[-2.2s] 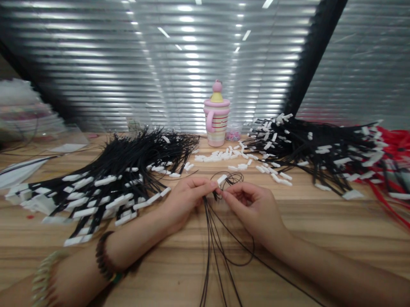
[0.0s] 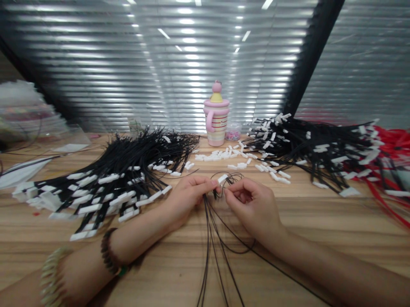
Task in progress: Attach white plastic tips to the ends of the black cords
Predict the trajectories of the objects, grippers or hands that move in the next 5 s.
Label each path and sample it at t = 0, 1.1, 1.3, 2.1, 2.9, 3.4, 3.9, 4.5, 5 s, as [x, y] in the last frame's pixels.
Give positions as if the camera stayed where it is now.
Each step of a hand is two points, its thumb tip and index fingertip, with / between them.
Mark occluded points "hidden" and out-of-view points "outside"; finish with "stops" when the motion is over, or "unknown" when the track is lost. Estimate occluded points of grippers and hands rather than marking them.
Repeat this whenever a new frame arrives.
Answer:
bunch of thin black cords with a white tip: [217, 193] [216, 194] [216, 194] [216, 199] [205, 187] [210, 193] [220, 211] [216, 203] [217, 196]
left hand: [219, 183]/[220, 194] [220, 181]/[220, 191] [219, 181]/[220, 191] [222, 190]/[224, 200] [208, 177]/[206, 185] [217, 179]/[213, 190] [228, 205]/[226, 216] [221, 194]/[222, 200] [222, 186]/[222, 196]
right hand: [228, 193]/[227, 196] [228, 192]/[228, 197] [227, 192]/[227, 199] [227, 197]/[224, 201] [244, 203]/[256, 218] [220, 192]/[220, 197] [245, 183]/[243, 177] [221, 257]/[225, 265] [237, 249]/[221, 223]

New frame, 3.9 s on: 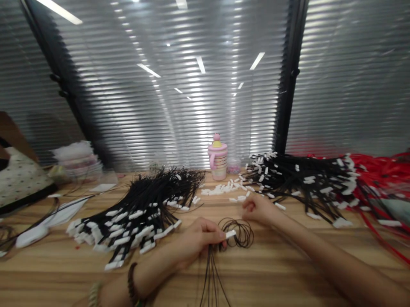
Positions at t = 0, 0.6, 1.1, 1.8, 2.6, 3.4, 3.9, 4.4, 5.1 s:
bunch of thin black cords with a white tip: [224, 244] [219, 234] [219, 228] [212, 219] [217, 225] [221, 226] stops
left hand: [227, 235]/[227, 247] [222, 226]/[223, 232] [223, 219]/[223, 228] [215, 209]/[216, 217] [219, 215]/[219, 224] [222, 218]/[225, 226] [225, 218]/[228, 227] stops
right hand: [246, 216]/[244, 210] [223, 286]/[226, 293] [236, 278]/[223, 253] [286, 166]/[283, 172] [224, 230]/[224, 231] [229, 225]/[229, 231] [230, 225]/[229, 233] [230, 225]/[230, 233] [229, 225]/[228, 229]

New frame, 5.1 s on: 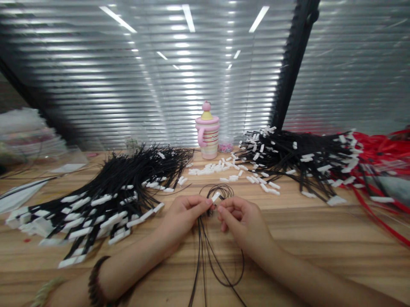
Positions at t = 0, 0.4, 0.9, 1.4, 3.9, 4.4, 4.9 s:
bunch of thin black cords with a white tip: [210, 211] [209, 209] [209, 210] [210, 212] [206, 207] [203, 204] [197, 196]
left hand: [215, 201]/[217, 210] [213, 201]/[215, 207] [213, 201]/[215, 210] [216, 204]/[218, 214] [209, 198]/[211, 205] [206, 193]/[208, 198] [199, 187]/[199, 189]
right hand: [218, 209]/[217, 212] [220, 214]/[213, 208] [222, 211]/[216, 213] [221, 210]/[216, 215] [258, 216]/[253, 225] [249, 173]/[244, 182] [218, 203]/[223, 216]

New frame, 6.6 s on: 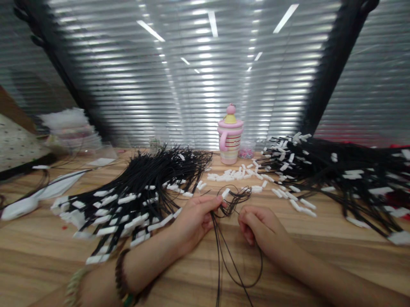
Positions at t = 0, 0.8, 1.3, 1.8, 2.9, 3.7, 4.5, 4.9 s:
bunch of thin black cords with a white tip: [222, 209] [225, 214] [228, 216] [219, 205] [223, 213] [223, 208] [223, 210] [220, 210]
left hand: [224, 198]/[226, 206] [227, 203]/[230, 212] [232, 208]/[234, 221] [222, 192]/[222, 199] [230, 203]/[228, 215] [227, 197]/[227, 208] stops
right hand: [243, 217]/[244, 231] [238, 218]/[241, 233] [237, 221]/[241, 239] [233, 224]/[231, 233] [241, 224]/[242, 223] [219, 243]/[222, 254] [229, 243]/[224, 244] [226, 240]/[223, 245]

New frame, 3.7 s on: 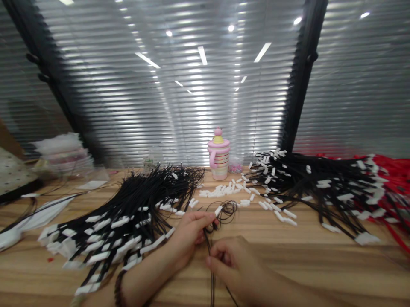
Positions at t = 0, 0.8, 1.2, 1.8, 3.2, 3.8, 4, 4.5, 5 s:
bunch of thin black cords with a white tip: [213, 224] [213, 227] [211, 227] [213, 227] [206, 219] [203, 221] [203, 221] [204, 222] [210, 221]
left hand: [216, 214]/[217, 224] [217, 216]/[218, 227] [214, 215]/[217, 225] [215, 215]/[217, 225] [207, 206]/[207, 214] [206, 208]/[208, 216] [206, 207]/[208, 216] [207, 208]/[209, 217] [211, 211]/[213, 220]
right hand: [210, 260]/[214, 272] [220, 260]/[215, 261] [217, 256]/[214, 262] [215, 260]/[213, 261] [252, 221]/[244, 211] [240, 249]/[228, 258] [239, 257]/[227, 266] [228, 264]/[212, 254] [230, 251]/[223, 252]

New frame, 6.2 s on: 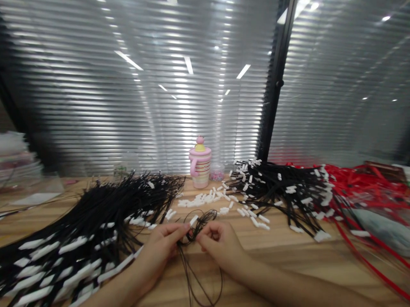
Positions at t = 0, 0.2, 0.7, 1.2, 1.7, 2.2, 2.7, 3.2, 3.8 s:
right hand: [198, 238]/[198, 244] [199, 242]/[197, 247] [203, 243]/[201, 250] [202, 244]/[200, 251] [200, 247]/[199, 254] stops

